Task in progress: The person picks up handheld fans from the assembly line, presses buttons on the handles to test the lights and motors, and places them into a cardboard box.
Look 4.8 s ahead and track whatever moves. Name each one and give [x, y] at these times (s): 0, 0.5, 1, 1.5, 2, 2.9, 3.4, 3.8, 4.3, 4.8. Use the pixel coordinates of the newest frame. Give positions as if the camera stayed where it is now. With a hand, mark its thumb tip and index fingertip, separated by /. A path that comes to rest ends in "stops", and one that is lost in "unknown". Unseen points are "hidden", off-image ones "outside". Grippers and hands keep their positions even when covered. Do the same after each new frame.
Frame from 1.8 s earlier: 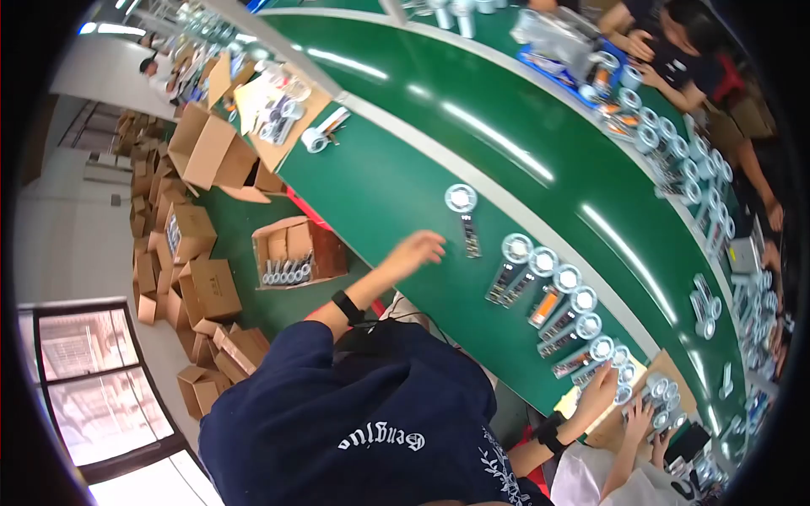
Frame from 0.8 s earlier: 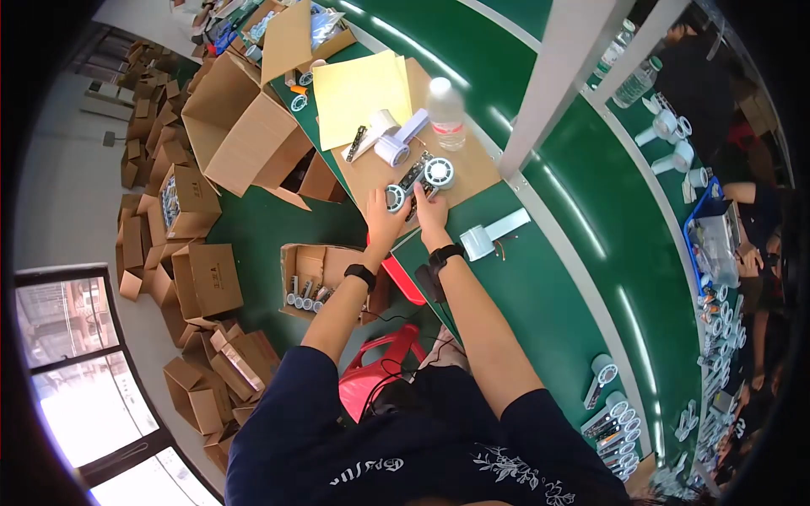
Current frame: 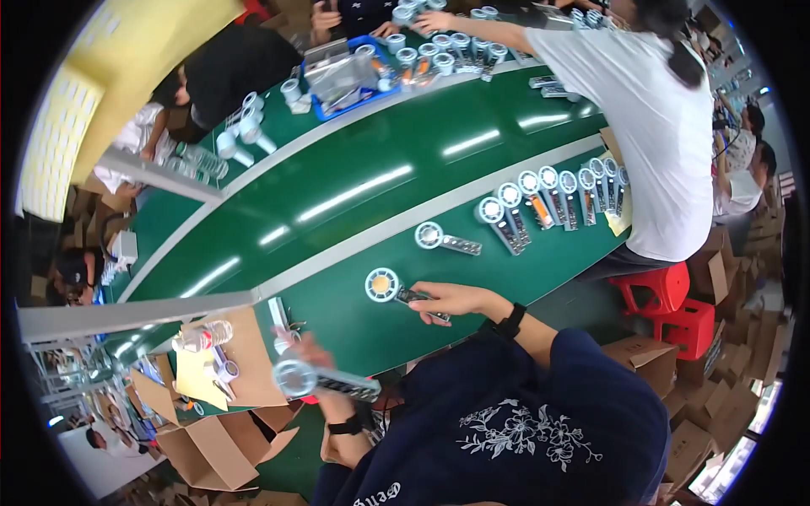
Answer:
light blue handheld fan: [316, 379] [548, 279] [529, 214] [540, 228] [529, 245] [515, 250] [509, 251] [510, 254] stops
light blue handheld fan: [397, 291] [575, 204] [599, 201] [600, 220] [579, 232] [566, 235] [566, 234] [572, 236] [564, 243] [571, 247]
left hand: [284, 398]/[280, 330] [547, 311]/[531, 282] [527, 238]/[537, 236] [552, 257]/[552, 250] [552, 273]/[548, 257] [546, 274]/[542, 262] [542, 274]/[536, 263] [542, 275]/[533, 257] [540, 279]/[533, 260] [537, 282]/[530, 265]
right hand: [413, 308]/[412, 308] [579, 227]/[565, 218] [603, 227]/[583, 217] [602, 250]/[578, 234] [588, 262]/[561, 247] [573, 269]/[552, 247] [574, 264]/[547, 248] [581, 267]/[551, 251] [574, 273]/[550, 251] [575, 273]/[547, 258]

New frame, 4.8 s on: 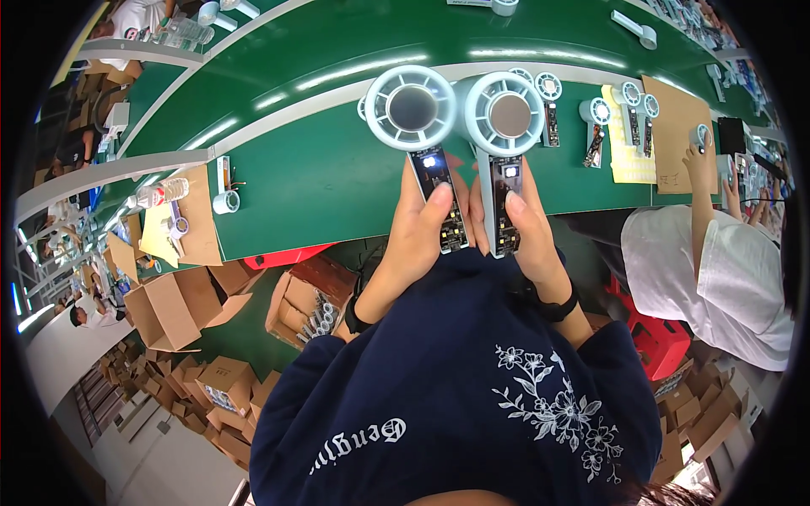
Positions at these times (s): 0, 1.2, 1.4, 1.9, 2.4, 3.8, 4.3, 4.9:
light blue handheld fan: [421, 139] [445, 134] [473, 120] [569, 119] [546, 120] [573, 120] stops
light blue handheld fan: [504, 143] [532, 141] [560, 140] [648, 144] [610, 137] [615, 120] stops
light blue handheld fan: [637, 29] [637, 29] [637, 29] [637, 29] [637, 29] outside [627, 19] [415, 234]
light blue handheld fan: [715, 80] [715, 80] [715, 80] [715, 80] [715, 80] [682, 64] [685, 15] [440, 110]
left hand: [441, 178]/[453, 158] [465, 162]/[481, 160] [489, 144]/[505, 154] [573, 129]/[574, 146] [555, 130]/[562, 145] [526, 18]/[530, 5] [546, 49]/[550, 69] [430, 267]/[424, 239]
right hand: [509, 189]/[479, 156] [519, 184]/[511, 155] [543, 175]/[534, 153] [631, 161]/[616, 162] [608, 149]/[598, 155] [679, 75]/[687, 80] [681, 28]/[666, 21] [460, 133]/[433, 129]

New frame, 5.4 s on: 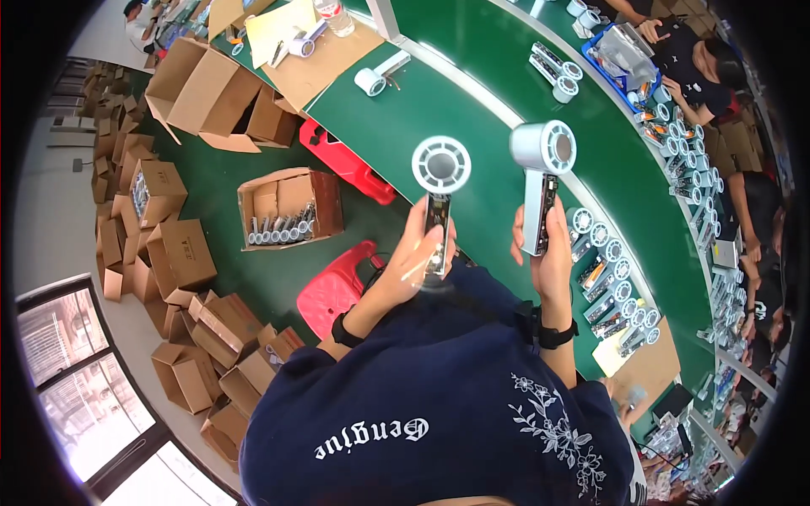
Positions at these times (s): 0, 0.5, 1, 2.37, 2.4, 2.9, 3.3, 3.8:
light blue handheld fan: [439, 190] [482, 195] [558, 207] [579, 225] [578, 225] [575, 227] [578, 225] [579, 221]
light blue handheld fan: [542, 172] [560, 206] [593, 225] [607, 237] [606, 237] [610, 241] [612, 241] [616, 235]
left hand: [439, 229]/[444, 201] [462, 225]/[468, 198] [514, 232]/[522, 205] [537, 243]/[547, 219] [537, 243]/[546, 220] [545, 253]/[549, 221] [547, 253]/[552, 224] [543, 241]/[553, 230]
right hand: [553, 209]/[532, 191] [558, 249]/[553, 211] [590, 269]/[580, 230] [596, 275]/[589, 238] [595, 275]/[589, 238] [597, 278]/[595, 239] [598, 279]/[597, 240] [600, 269]/[600, 237]

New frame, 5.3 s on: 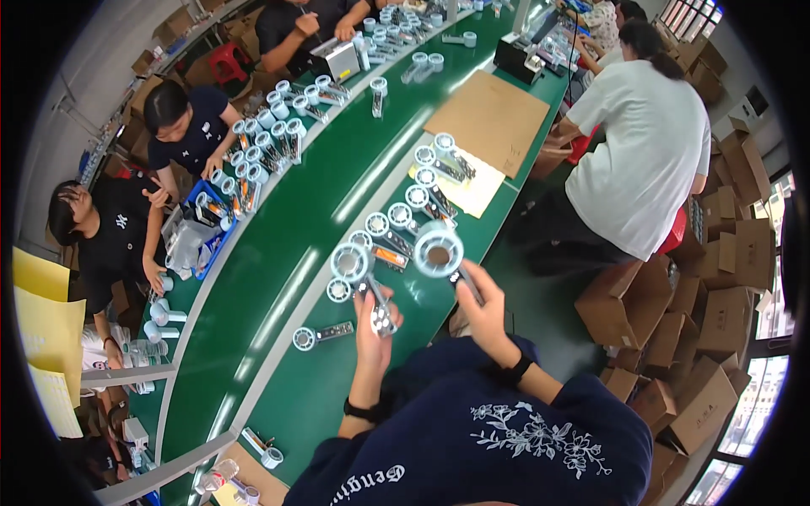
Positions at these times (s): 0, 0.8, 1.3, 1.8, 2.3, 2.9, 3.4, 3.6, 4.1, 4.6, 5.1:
light blue handheld fan: [359, 278] [474, 155] [468, 152] stops
light blue handheld fan: [447, 262] [492, 136] [465, 133] stops
light blue handheld fan: [378, 95] [378, 95] [378, 95] [346, 125] [371, 174] [360, 199] [372, 221] [342, 298] [306, 413] [300, 452] [306, 461]
light blue handheld fan: [462, 39] [462, 39] [462, 39] [462, 39] [462, 39] [448, 49] [443, 22] [472, 118] [346, 476] [296, 505] outside
left hand: [367, 294]/[375, 287] [479, 167]/[476, 168] [425, 142]/[421, 142] [351, 138]/[342, 143] [379, 214]/[366, 218] [372, 241]/[384, 241] [378, 261]/[384, 247] [350, 333]/[359, 311] [333, 429]/[333, 400] [337, 469]/[314, 439] [341, 471]/[324, 445]
right hand: [459, 283]/[460, 261] [498, 151]/[493, 156] [476, 92]/[470, 98] [442, 81]/[441, 86] [423, 59]/[430, 61] [439, 57]/[436, 59] [427, 84]/[400, 97] [458, 186]/[419, 194] [413, 397]/[371, 369] [362, 430]/[328, 408] [357, 432]/[328, 414]

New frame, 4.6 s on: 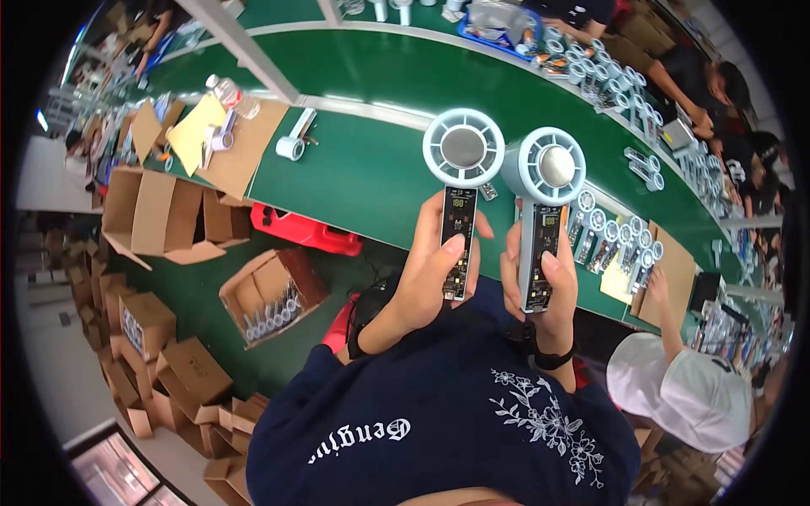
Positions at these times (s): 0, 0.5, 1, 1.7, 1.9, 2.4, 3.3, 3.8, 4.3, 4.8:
light blue handheld fan: [461, 178] [443, 188] [439, 204] [435, 214] [430, 218] [449, 220] [449, 234] [458, 262] [449, 278] [460, 279]
light blue handheld fan: [544, 197] [514, 201] [495, 218] [503, 220] [505, 224] [527, 228] [522, 239] [533, 258] [533, 267] [540, 262]
left hand: [455, 230]/[465, 191] [449, 237]/[454, 205] [453, 249]/[438, 208] [449, 255]/[446, 226] [444, 261]/[433, 223] [457, 266]/[446, 227] [455, 267]/[445, 231] [463, 293]/[442, 245] [459, 301]/[435, 259] [464, 297]/[448, 266]
right hand: [545, 250]/[525, 203] [526, 244]/[503, 203] [519, 244]/[492, 206] [515, 251]/[488, 214] [511, 262]/[482, 221] [525, 271]/[494, 227] [519, 271]/[497, 230] [517, 293]/[507, 251] [520, 297]/[510, 256] [529, 290]/[517, 252]

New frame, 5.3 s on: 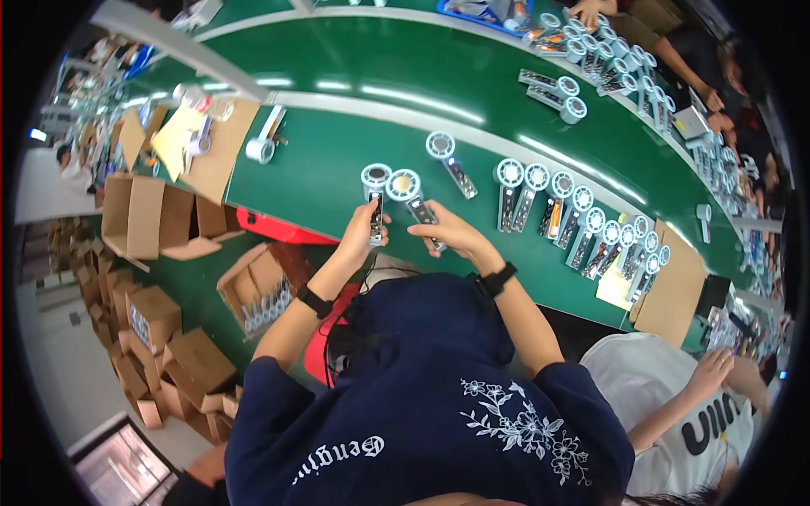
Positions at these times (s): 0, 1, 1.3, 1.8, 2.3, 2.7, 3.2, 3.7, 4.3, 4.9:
light blue handheld fan: [376, 194] [402, 159] [402, 159] [402, 159] [413, 152] [424, 155] [424, 155] [424, 155] [424, 155] hidden
light blue handheld fan: [411, 200] [444, 151] [444, 151] [444, 151] [444, 151] [444, 151] [444, 151] [444, 151] [444, 151] hidden
light blue handheld fan with loose wires: [265, 139] [253, 127] [241, 132] [220, 140] stops
light blue handheld fan: [705, 219] [705, 219] [705, 219] [705, 219] [705, 219] [705, 219] [678, 190] [645, 146] [374, 170] hidden
left hand: [369, 197]/[381, 208] [250, 151]/[239, 140] [235, 143]/[224, 128] [393, 128]/[390, 112] [417, 178]/[393, 159] [421, 203]/[401, 180] [419, 210]/[408, 183] [426, 202]/[413, 179] [318, 348]/[320, 345] [352, 369]/[359, 365]
right hand: [411, 227]/[415, 214] [426, 232]/[426, 228] [423, 226]/[421, 225] [424, 230]/[420, 223] [693, 229]/[688, 219] [723, 213]/[718, 211] [673, 211]/[678, 209] [644, 155]/[637, 152] [390, 175]/[398, 167] [246, 226]/[241, 221]

